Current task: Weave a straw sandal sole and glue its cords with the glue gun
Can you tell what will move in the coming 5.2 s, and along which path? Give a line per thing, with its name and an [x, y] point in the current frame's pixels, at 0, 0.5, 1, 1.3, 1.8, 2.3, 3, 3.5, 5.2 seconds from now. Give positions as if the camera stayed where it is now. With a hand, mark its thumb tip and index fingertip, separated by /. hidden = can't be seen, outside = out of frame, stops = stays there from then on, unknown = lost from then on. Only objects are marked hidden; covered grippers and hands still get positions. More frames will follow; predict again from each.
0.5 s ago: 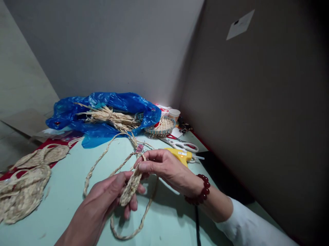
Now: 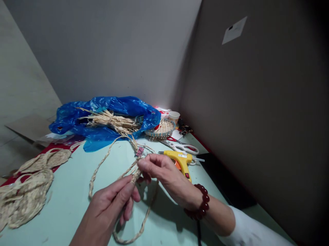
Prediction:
small coiled straw sole with trailing braided cord: [135, 178] [129, 193] [132, 187] [132, 189] [134, 187] [139, 167] [140, 162] [142, 159] [129, 184]
left hand: [137, 181]/[141, 192] [135, 176]/[145, 197] [136, 181]/[132, 183] [134, 176]/[137, 181] [142, 180]/[138, 194] [95, 158]/[95, 158] [124, 196]/[127, 202] [121, 165]/[122, 177] unknown
right hand: [135, 162]/[146, 176] [136, 173]/[130, 173] [139, 170]/[138, 171] [136, 170]/[139, 173] [136, 174]/[138, 174] [143, 154]/[144, 156] [146, 153]/[143, 146] [149, 151]/[149, 153] [139, 164]/[137, 163]

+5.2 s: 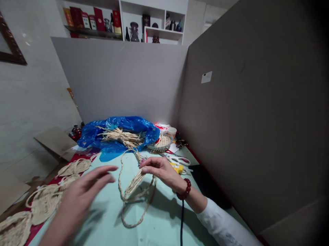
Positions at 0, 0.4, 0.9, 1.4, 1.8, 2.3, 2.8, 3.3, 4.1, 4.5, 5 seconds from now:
small coiled straw sole with trailing braided cord: [134, 182] [146, 172] [147, 178] [144, 184] [128, 179] [117, 174] [125, 176] [125, 174] [129, 176] [132, 175] [134, 176]
yellow hot glue gun: [177, 168] [177, 168] [177, 168] [177, 168] [177, 168] [177, 168] [173, 170] [187, 159] [171, 165] stops
right hand: [141, 170]/[140, 170] [153, 167]/[148, 163] [154, 167]/[152, 170] [154, 166]/[151, 168] [151, 160]/[150, 156] [147, 115]/[148, 118] [174, 180]/[177, 175] [179, 164]/[181, 161] [168, 168]/[165, 177] [169, 169]/[164, 175] [168, 169]/[166, 179]

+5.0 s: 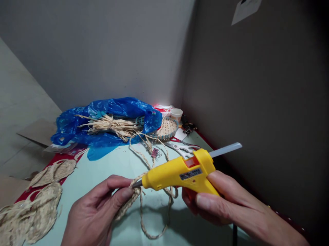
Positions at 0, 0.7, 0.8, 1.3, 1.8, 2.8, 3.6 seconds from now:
yellow hot glue gun: [188, 174] [191, 175] [191, 175] [191, 175] [192, 176] [194, 180] [191, 182]
left hand: [139, 184]/[129, 184] [133, 183]/[130, 187] [133, 183]/[129, 185] [131, 183]/[128, 186] [131, 181]/[126, 184] [125, 183]/[119, 182] [132, 180]/[124, 179]
right hand: [191, 190]/[184, 199] [191, 190]/[190, 200] [192, 191]/[191, 200] [193, 192]/[194, 203] [193, 190]/[196, 204] [196, 197]/[207, 218] [193, 199]/[204, 221]

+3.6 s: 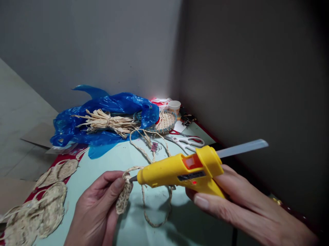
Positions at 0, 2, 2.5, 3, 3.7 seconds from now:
yellow hot glue gun: [188, 173] [181, 187] [183, 190] [181, 195] [177, 206]
right hand: [190, 189]/[202, 210] [184, 210]/[170, 198] [192, 211]/[170, 188] [192, 215]/[172, 196] [184, 223]/[170, 216]

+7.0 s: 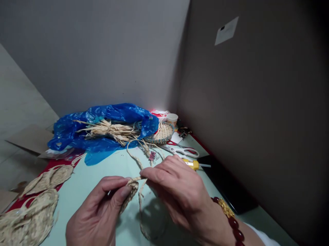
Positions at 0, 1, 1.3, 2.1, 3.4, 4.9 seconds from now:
small coiled straw sole with trailing braided cord: [129, 193] [127, 197] [128, 197] [127, 196] [127, 196] [142, 197]
left hand: [130, 182]/[125, 185] [132, 176]/[122, 182] [133, 176]/[123, 179] [127, 175]/[122, 175] [117, 173]/[123, 170] [133, 185]/[131, 183]
right hand: [156, 182]/[142, 179] [146, 192]/[136, 180] [143, 196]/[134, 178] [137, 204]/[131, 180] [133, 204]/[131, 192] [154, 196]/[139, 194]

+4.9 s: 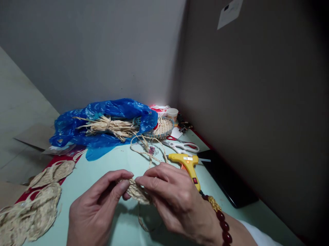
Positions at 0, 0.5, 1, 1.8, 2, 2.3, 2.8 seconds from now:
small coiled straw sole with trailing braided cord: [138, 191] [137, 186] [142, 182] [142, 185] [145, 186] [139, 188] [153, 222]
left hand: [129, 179]/[127, 177] [136, 175]/[134, 175] [114, 165]/[117, 164] [139, 174]/[142, 176] [138, 176]/[142, 179] [132, 176]/[135, 182] [149, 191]/[148, 202]
right hand: [149, 190]/[134, 188] [137, 196]/[135, 184] [146, 186]/[141, 182] [144, 188]/[137, 185] [144, 190]/[138, 186] [141, 200]/[139, 176] [156, 178]/[152, 180]

